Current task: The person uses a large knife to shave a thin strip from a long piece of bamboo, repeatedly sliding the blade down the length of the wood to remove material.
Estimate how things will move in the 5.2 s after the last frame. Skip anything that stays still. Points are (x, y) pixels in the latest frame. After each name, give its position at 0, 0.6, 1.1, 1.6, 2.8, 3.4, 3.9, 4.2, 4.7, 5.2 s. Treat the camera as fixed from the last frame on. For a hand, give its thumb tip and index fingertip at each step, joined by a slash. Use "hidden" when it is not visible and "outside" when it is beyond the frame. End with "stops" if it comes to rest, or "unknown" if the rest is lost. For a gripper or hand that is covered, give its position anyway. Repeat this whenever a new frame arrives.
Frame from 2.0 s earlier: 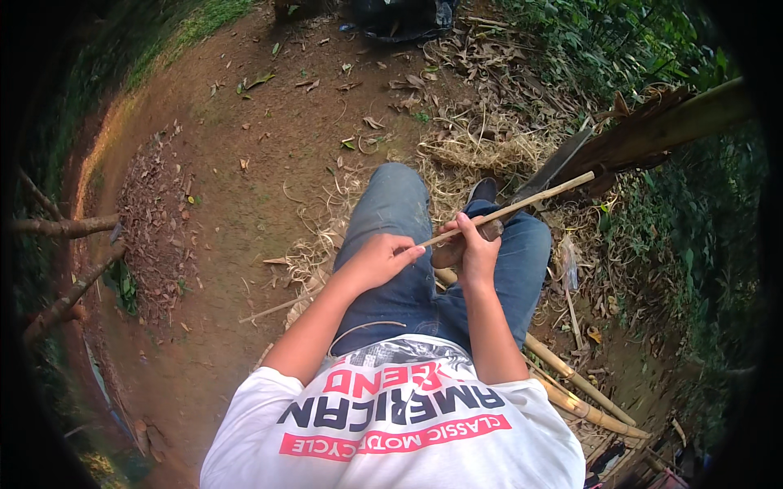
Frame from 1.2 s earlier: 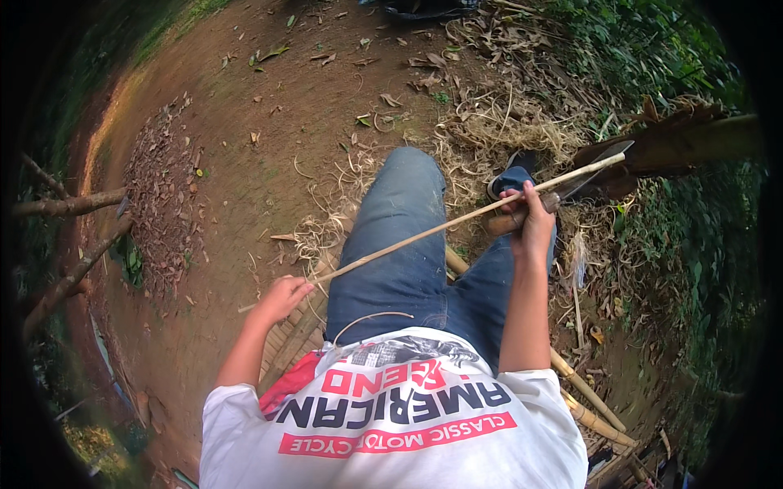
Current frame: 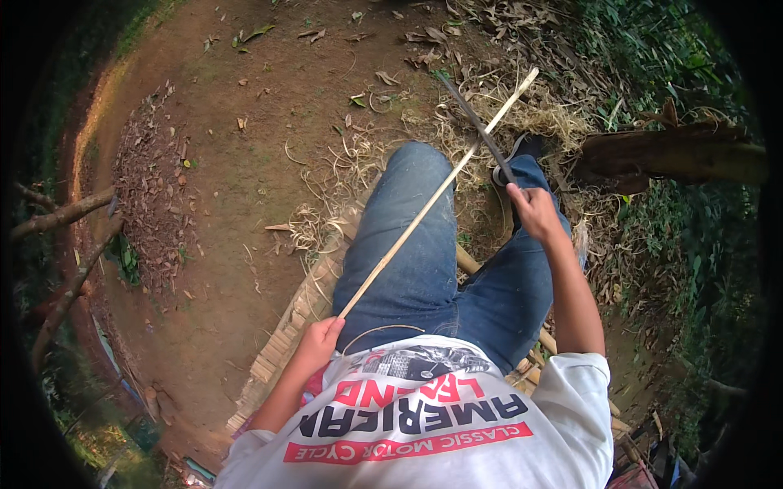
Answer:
long thin bamboo strip: (428, 205) (422, 213) (424, 207) (420, 206) (422, 196) (428, 184) (419, 199) (415, 207) (410, 204) (411, 199)
large knife with wooden handle: (482, 132) (393, 205) (409, 192) (418, 173) (451, 129) (450, 110) (445, 109) (453, 107) (458, 92) (450, 100)
left hand: (341, 319)/(335, 334) (343, 319)/(336, 333) (344, 312)/(340, 329) (346, 312)/(341, 327) (340, 309)/(338, 330) (335, 317)/(332, 336) (325, 334)/(323, 352) (319, 341)/(319, 360) stops
right hand: (501, 189)/(517, 215) (443, 229)/(473, 230) (452, 221)/(483, 219) (453, 214)/(478, 220) (478, 169)/(502, 188) (473, 157)/(493, 184) (475, 153)/(493, 178) (487, 143)/(506, 166) (483, 135)/(502, 164) (484, 145)/(501, 161)

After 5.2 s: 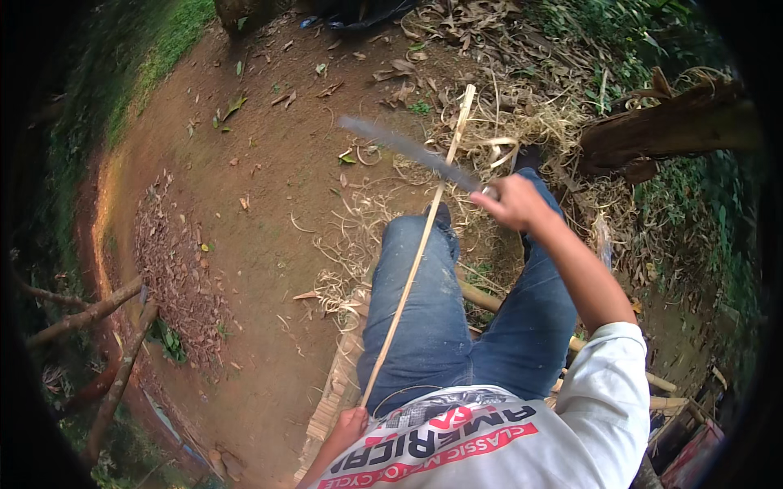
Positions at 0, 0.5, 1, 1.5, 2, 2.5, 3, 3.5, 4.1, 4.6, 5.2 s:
long thin bamboo strip: (418, 257) (421, 250) (416, 261) (435, 291) (435, 282) (431, 264) (433, 263) (432, 256) (430, 258) (429, 256) (428, 248)
large knife with wooden handle: (425, 158) (478, 132) (432, 285) (435, 316) (395, 313) (388, 292) (390, 285) (395, 268) (390, 267) (423, 220) (413, 207)
left hand: (362, 407)/(364, 423) (360, 403)/(363, 418) (367, 387)/(368, 402) (369, 384)/(367, 400) (368, 377)/(363, 394) (367, 371)/(363, 388) stops
right hand: (470, 200)/(495, 204) (514, 184)/(536, 197) (469, 341)/(485, 318) (472, 360)/(488, 338) (444, 344)/(469, 325) (438, 317)/(468, 306) (438, 319)/(468, 311) (442, 307)/(472, 302) (445, 294)/(477, 284) (467, 261)/(493, 256) (457, 258)/(481, 251)

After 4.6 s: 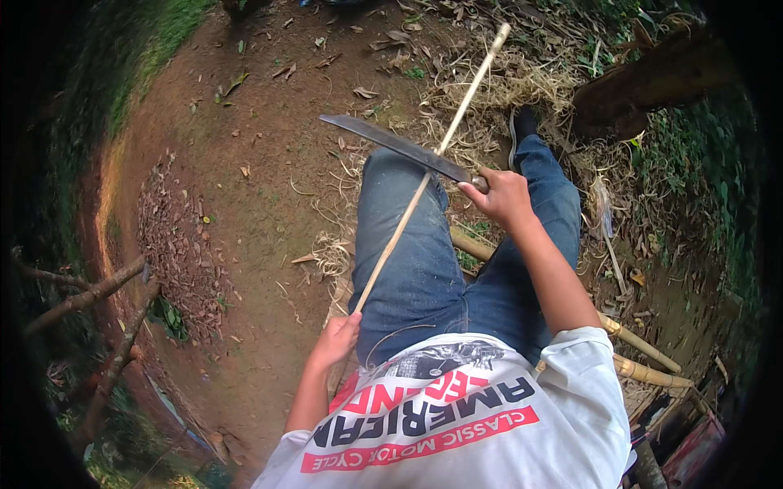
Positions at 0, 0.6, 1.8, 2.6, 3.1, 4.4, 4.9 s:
long thin bamboo strip: (418, 193) (418, 185) (426, 180) (431, 175) (428, 173) (433, 175) (426, 200)
large knife with wooden handle: (410, 152) (400, 138) (444, 86) (461, 72) (456, 65) (428, 149) (381, 208)
left hand: (356, 311)/(348, 337) (359, 308)/(350, 335) (357, 309)/(345, 334) (354, 307)/(342, 331) (349, 307)/(341, 332) (353, 305)/(346, 325) (352, 328)/(342, 348)
right hand: (454, 190)/(482, 190) (444, 184)/(469, 184) (479, 128)/(501, 139) (490, 105)/(510, 123) (485, 100)/(503, 119) (456, 204)/(472, 205) (428, 241)/(456, 239)

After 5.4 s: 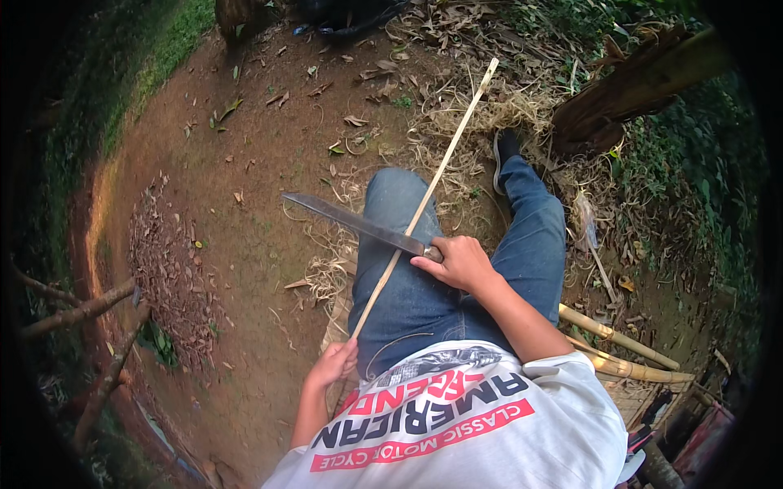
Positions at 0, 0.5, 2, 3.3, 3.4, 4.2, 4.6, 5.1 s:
long thin bamboo strip: (416, 218) (414, 224) (415, 226) (421, 215) (421, 215) (414, 204) (404, 231) (407, 238)
large knife with wooden handle: (369, 230) (380, 218) (401, 182) (409, 158) (408, 161) (399, 178) (428, 154) (436, 133)
left hand: (352, 338)/(342, 361) (356, 338)/(347, 364) (360, 345)/(357, 367) (357, 347)/(355, 366) (357, 347)/(355, 366) (349, 343)/(343, 363) (342, 364)/(337, 383) (339, 373)/(334, 393)
right hand: (415, 262)/(442, 258) (427, 243)/(453, 242) (440, 207)/(461, 218) (456, 175)/(481, 183) (457, 177)/(482, 183) (435, 222)/(454, 234) (458, 184)/(475, 199) (466, 169)/(483, 189)

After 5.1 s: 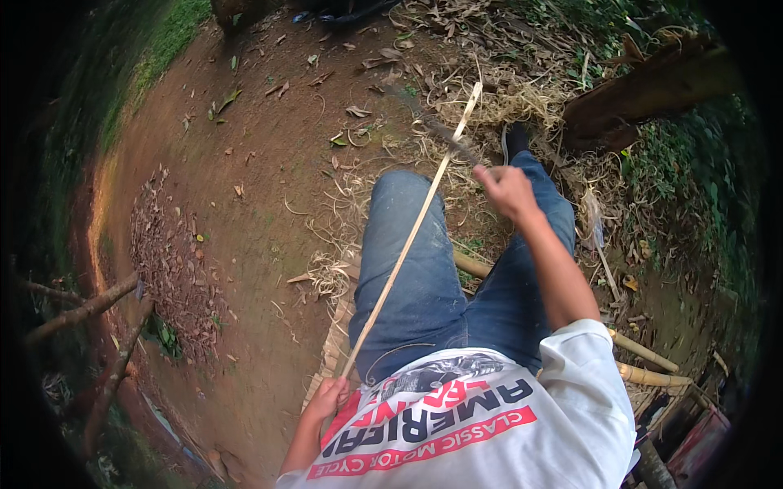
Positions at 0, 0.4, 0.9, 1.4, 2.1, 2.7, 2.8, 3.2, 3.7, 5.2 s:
large knife with wooden handle: (440, 132) (417, 158) (397, 168) (446, 114) (439, 133) (443, 125) (423, 178) (444, 158) (496, 107) (523, 167)
right hand: (472, 172)/(489, 191) (458, 191)/(487, 204) (451, 188)/(476, 202) (471, 157)/(490, 178) (478, 164)/(498, 169) (483, 173)/(504, 177) (479, 184)/(502, 181) (492, 179)/(518, 181) (516, 153)/(534, 166) (524, 222)/(543, 232)

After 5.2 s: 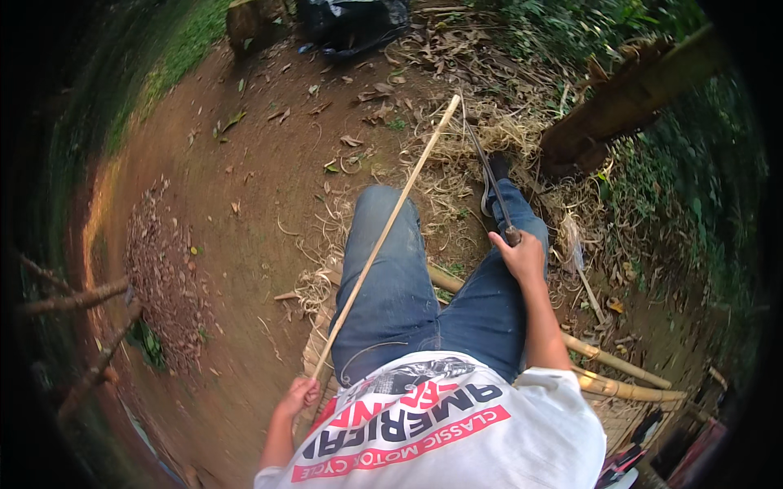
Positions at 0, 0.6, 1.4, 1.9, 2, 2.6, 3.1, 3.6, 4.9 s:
long thin bamboo strip: (377, 249) (382, 251) (390, 254) (392, 255) (394, 255) (397, 256) (398, 251) (398, 246) (405, 238)
large knife with wooden handle: (493, 185) (503, 195) (362, 248) (353, 246) (347, 252) (364, 246) (370, 240) (408, 204) (417, 170)
left hand: (313, 377)/(307, 395) (323, 340)/(319, 348) (338, 351)/(336, 361) (339, 347)/(337, 357) stops
right hand: (493, 234)/(514, 245) (492, 253)/(504, 267) (409, 279)/(435, 277) (396, 275)/(426, 271) (390, 280)/(421, 275) (409, 265)/(439, 258) (417, 257)/(448, 249) (447, 227)/(474, 226) (456, 193)/(480, 193)

